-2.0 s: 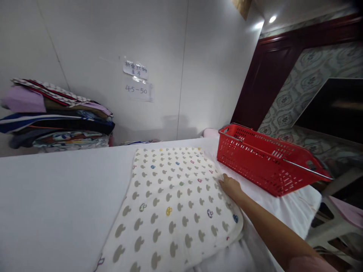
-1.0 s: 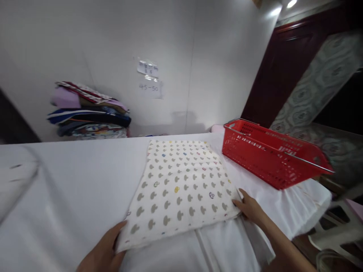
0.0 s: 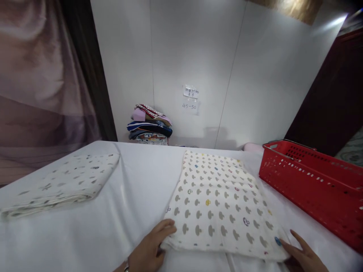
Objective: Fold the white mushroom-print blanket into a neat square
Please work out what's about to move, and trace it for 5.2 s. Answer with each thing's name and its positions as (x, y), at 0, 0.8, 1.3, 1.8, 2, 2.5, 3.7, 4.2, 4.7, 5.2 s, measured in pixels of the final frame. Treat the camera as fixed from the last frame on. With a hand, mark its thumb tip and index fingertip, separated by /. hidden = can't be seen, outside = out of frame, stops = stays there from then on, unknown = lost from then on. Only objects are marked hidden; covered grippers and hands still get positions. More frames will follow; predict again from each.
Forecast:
white mushroom-print blanket: (218, 196) (221, 147) (179, 158) (162, 188) (160, 186) (157, 183) stops
left hand: (157, 254)/(176, 230) (183, 120)/(182, 122) (123, 142)/(123, 140) (87, 199)/(98, 194) (131, 202)/(136, 198) (201, 195)/(200, 197) (205, 196)/(202, 192) (198, 191)/(198, 191) (199, 192)/(200, 192) (203, 194)/(202, 193)

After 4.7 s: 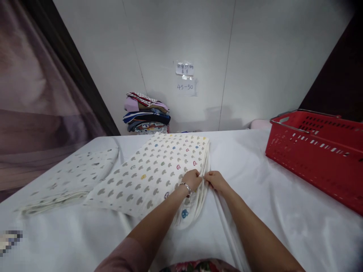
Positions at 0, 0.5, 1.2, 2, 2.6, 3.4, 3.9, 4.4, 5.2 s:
white mushroom-print blanket: (157, 170) (158, 170) (158, 170) (158, 170) (154, 176) (152, 184) stops
left hand: (199, 178)/(200, 177) (202, 180)/(201, 178) (205, 184)/(205, 181) (206, 189)/(206, 181) (198, 204)/(201, 195) (192, 225)/(198, 216) stops
right hand: (205, 178)/(207, 181) (206, 177)/(208, 181) (211, 179)/(211, 182) (207, 178)/(209, 182) (204, 175)/(207, 181) (208, 151)/(211, 153) (209, 148)/(210, 149) (210, 146)/(214, 148) (213, 148)/(215, 148)

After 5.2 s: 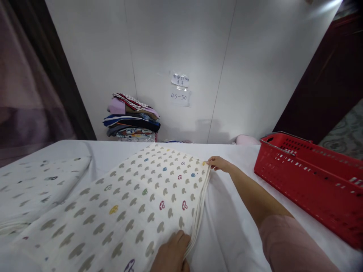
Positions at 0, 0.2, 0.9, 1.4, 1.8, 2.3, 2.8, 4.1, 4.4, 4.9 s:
white mushroom-print blanket: (132, 206) (132, 205) (132, 204) (133, 205) (132, 206) (133, 204) (133, 207) (156, 181) (163, 97) (166, 184)
right hand: (206, 164)/(209, 163) (210, 169)/(208, 164) (217, 168)/(213, 167) (205, 167)/(207, 169) (211, 164)/(211, 165) (209, 164)/(211, 164) (209, 163)/(210, 163) (227, 132)/(228, 131) (258, 73)/(263, 68) (232, 211)/(230, 206)

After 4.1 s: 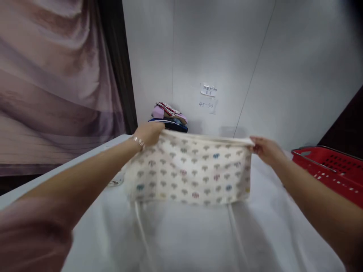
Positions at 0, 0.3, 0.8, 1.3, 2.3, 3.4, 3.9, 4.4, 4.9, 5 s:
white mushroom-print blanket: (190, 170) (206, 108) (195, 175) (195, 178) (194, 177) (197, 177) stops
right hand: (254, 138)/(255, 137) (286, 91)/(291, 87) (254, 211)/(252, 207) (255, 217)/(252, 210) (264, 214)/(256, 205) (261, 220)/(256, 205) (263, 219)/(257, 206) (261, 222)/(255, 207) (261, 222)/(254, 219) (260, 223)/(254, 219)

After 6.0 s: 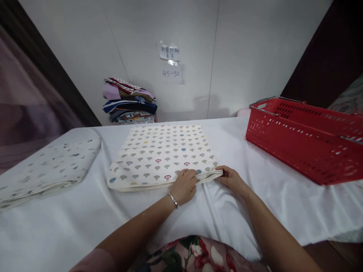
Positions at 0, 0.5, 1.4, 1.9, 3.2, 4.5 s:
left hand: (193, 184)/(198, 184) (193, 181)/(196, 180) (211, 171)/(211, 170) (212, 166)/(213, 165) (201, 173)/(208, 168) (193, 173)/(195, 174)
right hand: (218, 178)/(215, 170) (220, 173)/(216, 171) (221, 170)/(221, 169) (223, 170)/(219, 169) (223, 170)/(222, 170) (220, 170)/(215, 168)

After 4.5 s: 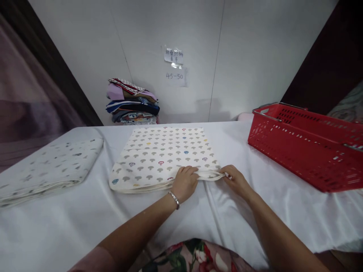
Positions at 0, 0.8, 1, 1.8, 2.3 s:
left hand: (197, 177)/(199, 178) (196, 173)/(195, 175) (194, 160)/(194, 162) (201, 175)/(208, 172) (201, 186)/(204, 186)
right hand: (224, 174)/(219, 172) (224, 166)/(216, 164) (219, 157)/(213, 158) (230, 171)/(224, 172) (217, 185)/(213, 184)

